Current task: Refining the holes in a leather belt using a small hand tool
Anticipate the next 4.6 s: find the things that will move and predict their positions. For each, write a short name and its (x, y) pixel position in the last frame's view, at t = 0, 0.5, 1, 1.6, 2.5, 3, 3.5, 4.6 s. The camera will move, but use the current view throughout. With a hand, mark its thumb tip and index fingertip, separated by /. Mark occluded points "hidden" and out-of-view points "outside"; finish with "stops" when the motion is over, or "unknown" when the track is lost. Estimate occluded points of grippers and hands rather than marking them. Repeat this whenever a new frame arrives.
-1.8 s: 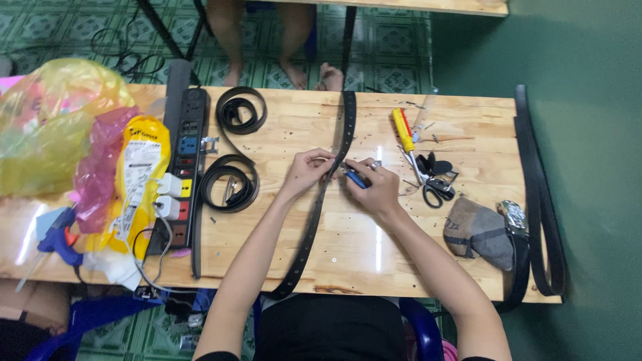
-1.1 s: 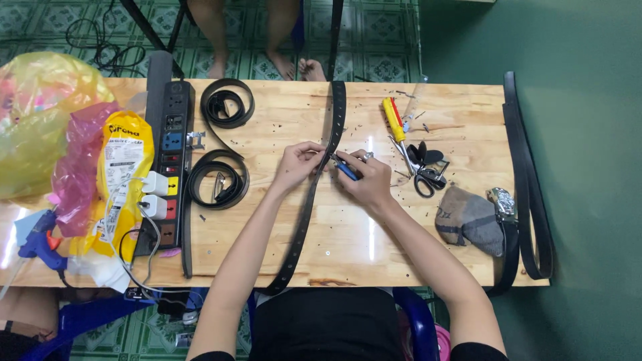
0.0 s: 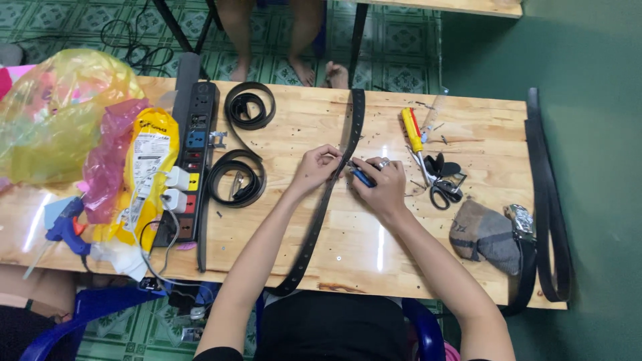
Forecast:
left hand: (341, 160)/(344, 154) (341, 158)/(344, 154) (347, 162)/(343, 156) (340, 150)/(339, 151) (330, 145)/(334, 140) (336, 158)/(342, 159) (339, 153)/(344, 152) (344, 155)/(344, 149)
right hand: (356, 174)/(352, 161) (355, 175)/(353, 162) (354, 174)/(353, 163) (357, 172)/(356, 159) (357, 172)/(359, 158) (361, 172)/(363, 155) (359, 169)/(362, 153) (360, 170)/(367, 153)

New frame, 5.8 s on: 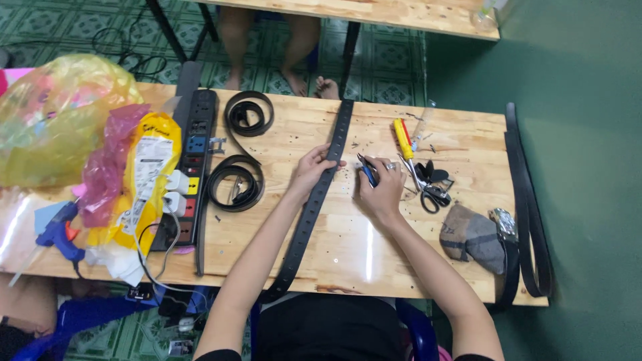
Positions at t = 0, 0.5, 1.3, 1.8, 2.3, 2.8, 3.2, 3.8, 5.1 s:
black leather belt with punched holes: (317, 198) (316, 198) (317, 197) (319, 194) (319, 195) (321, 195) (323, 195) (329, 194) (343, 189)
blue-handled cutting pliers: (367, 170) (368, 171) (363, 173) (361, 174) (359, 175) (356, 179) (356, 180) (364, 171) (376, 166)
left hand: (338, 163)/(333, 143) (337, 164)/(334, 144) (337, 163)/(333, 142) (330, 158)/(335, 142) (331, 157)/(335, 142) (339, 160)/(337, 145) (342, 158)/(343, 147) (346, 163)/(342, 145) (345, 201)/(353, 180)
right hand: (360, 174)/(364, 159) (361, 174)/(366, 159) (357, 176)/(360, 161) (355, 176)/(356, 159) (352, 176)/(353, 160) (351, 180)/(350, 165) (351, 182)/(350, 169) (359, 172)/(354, 161) (367, 168)/(368, 149)

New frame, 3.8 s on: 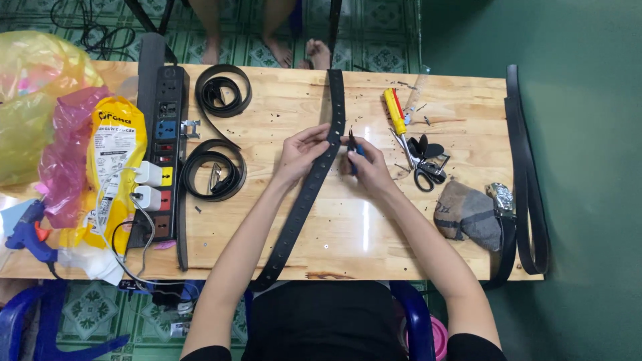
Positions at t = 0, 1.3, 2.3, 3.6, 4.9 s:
black leather belt with punched holes: (315, 178) (331, 172) (335, 163) (308, 208) (317, 196)
blue-handled cutting pliers: (352, 151) (365, 145) (359, 153) (315, 181) (343, 160)
left hand: (332, 144)/(327, 123) (333, 185)/(341, 161) (339, 160)/(338, 132) outside (260, 314)/(258, 304)
right hand: (346, 152)/(342, 141) (356, 148)/(356, 126) (347, 154)/(350, 132) (308, 185)/(303, 173) (339, 160)/(334, 143)

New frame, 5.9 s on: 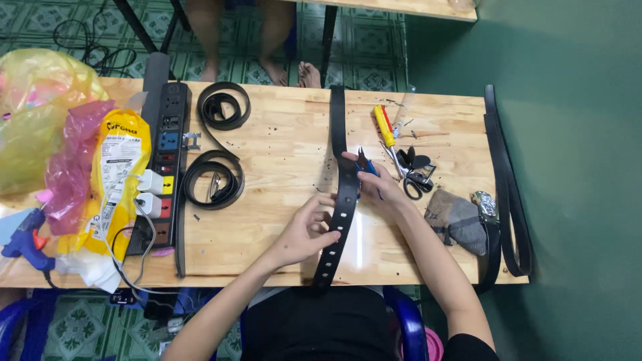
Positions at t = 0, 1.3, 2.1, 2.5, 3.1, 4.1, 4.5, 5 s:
black leather belt with punched holes: (347, 191) (323, 189) (324, 190) (324, 192) (323, 191) (315, 188) (319, 190) (322, 191)
blue-handled cutting pliers: (367, 167) (362, 173) (353, 180) (352, 181) (355, 181) (346, 190) (357, 175) (352, 182)
left hand: (338, 238)/(337, 207) (332, 177)/(325, 160) (333, 179)/(336, 167) (332, 179)/(337, 168) (332, 178)/(336, 167) (329, 175)/(332, 166) stops
right hand: (357, 174)/(343, 155) (349, 177)/(354, 157) (346, 180)/(348, 170) (346, 179)/(347, 172) (343, 178)/(344, 172) (350, 173)/(340, 174) (353, 175)/(352, 166) (343, 181)/(349, 166)

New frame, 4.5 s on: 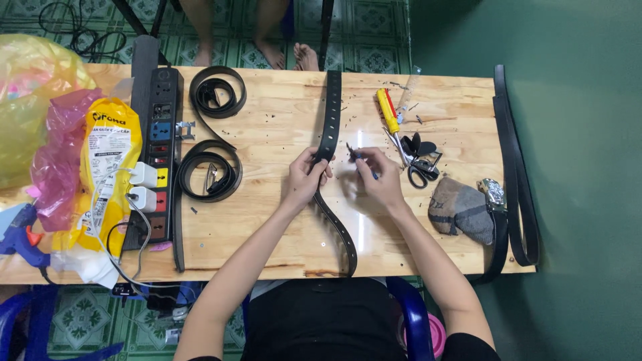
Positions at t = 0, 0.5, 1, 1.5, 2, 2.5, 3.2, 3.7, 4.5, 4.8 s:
blue-handled cutting pliers: (358, 160) (353, 168) (351, 169) (351, 168) (353, 168) (351, 168) (347, 169) (348, 169) (360, 162) (348, 168)
left hand: (326, 159)/(329, 150) (330, 159)/(333, 150) (331, 160)/(334, 151) (330, 160)/(333, 151) (330, 160)/(334, 151) (329, 160)/(333, 150) (330, 161)/(333, 151) (331, 161)/(334, 150) (332, 158)/(328, 159) (331, 161)/(330, 165)
right hand: (354, 161)/(353, 151) (344, 167)/(350, 152) (345, 167)/(349, 150) (344, 168)/(347, 154) (344, 170)/(345, 158) (343, 169)/(347, 153) (340, 169)/(344, 155) (340, 169)/(344, 152) (355, 161)/(349, 147) (353, 164)/(335, 153)

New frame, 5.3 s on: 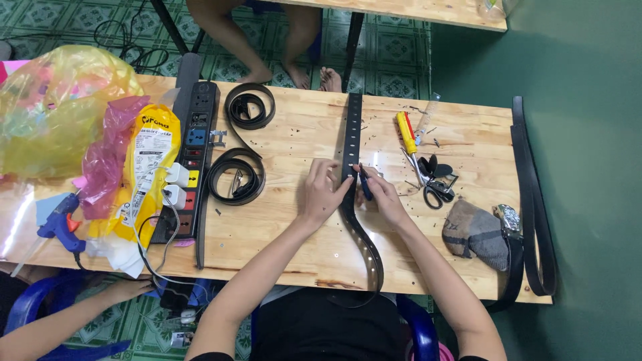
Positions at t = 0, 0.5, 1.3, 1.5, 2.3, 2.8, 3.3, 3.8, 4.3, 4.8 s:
blue-handled cutting pliers: (364, 182) (366, 180) (371, 182) (372, 180) (381, 178) (372, 184) (363, 191) (367, 190) (369, 187) (374, 183)
left hand: (351, 178)/(342, 168) (351, 183)/(350, 182) (353, 180)/(348, 184) (353, 179)/(349, 183) (332, 168)/(335, 175) (352, 185)/(354, 183) (348, 188)/(345, 186) (349, 186)/(346, 185) stops
right hand: (369, 179)/(354, 170) (374, 174)/(358, 166) (350, 189)/(360, 173) (352, 187)/(360, 174) (358, 187)/(367, 174) (355, 189)/(361, 173) (355, 196)/(351, 181) (357, 193)/(355, 179) (356, 190)/(358, 178) (358, 186)/(362, 174)

